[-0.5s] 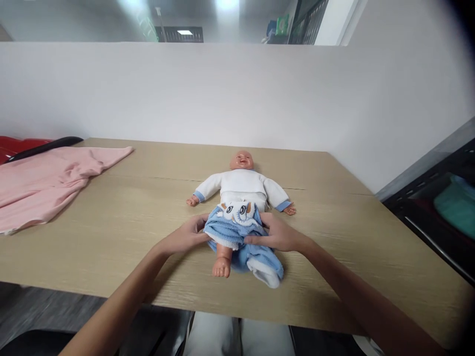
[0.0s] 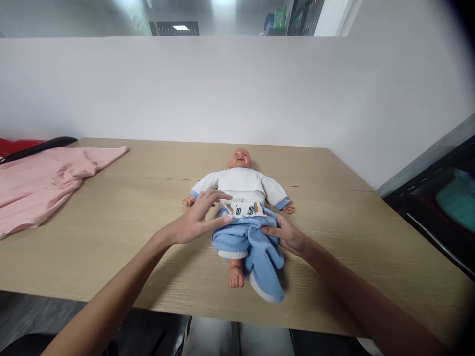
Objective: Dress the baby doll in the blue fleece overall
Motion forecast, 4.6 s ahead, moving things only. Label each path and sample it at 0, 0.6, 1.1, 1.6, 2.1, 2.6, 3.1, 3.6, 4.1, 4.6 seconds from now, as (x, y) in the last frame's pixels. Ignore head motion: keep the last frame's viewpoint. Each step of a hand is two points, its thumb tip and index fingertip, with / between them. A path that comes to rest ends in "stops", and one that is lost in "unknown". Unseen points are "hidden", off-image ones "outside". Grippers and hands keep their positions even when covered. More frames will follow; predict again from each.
blue fleece overall: (247, 237) (260, 241) (267, 246) (266, 248) (267, 239) (265, 236) (266, 257) (262, 264) (259, 240) (249, 242)
left hand: (231, 219)/(233, 203) (260, 229)/(261, 216) (269, 238)/(259, 232) (268, 245)/(267, 242) (268, 235)/(269, 234) (264, 249)/(264, 235) (269, 253)/(266, 228) (259, 262)/(269, 227) (259, 245)/(259, 237) (237, 239)/(232, 229)
right hand: (260, 231)/(254, 217) (278, 228)/(265, 220) (298, 250)/(279, 243) unknown

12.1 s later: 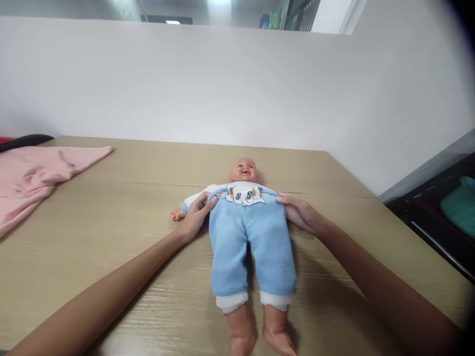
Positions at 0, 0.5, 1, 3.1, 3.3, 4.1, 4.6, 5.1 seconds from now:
left hand: (217, 198)/(220, 198) (212, 197)/(212, 200) (210, 200)/(209, 201) unknown
right hand: (274, 197)/(267, 197) (252, 173)/(252, 174) (208, 197)/(198, 196) (233, 186)/(243, 186) (233, 185)/(245, 183) (275, 195)/(279, 196) (294, 223)/(295, 207) (302, 202)/(306, 194)

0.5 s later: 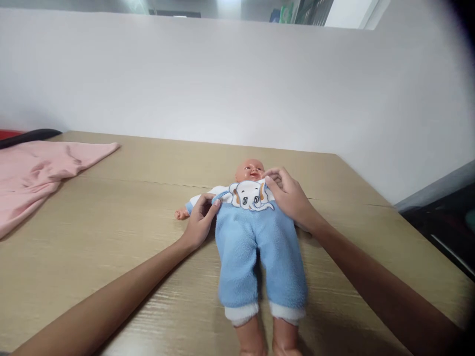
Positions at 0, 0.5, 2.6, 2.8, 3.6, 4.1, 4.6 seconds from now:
right hand: (264, 178)/(262, 178) (215, 199)/(205, 199) (242, 190)/(253, 189) (242, 188)/(255, 187) (286, 201)/(290, 201) (305, 231)/(306, 213) (315, 209)/(318, 200)

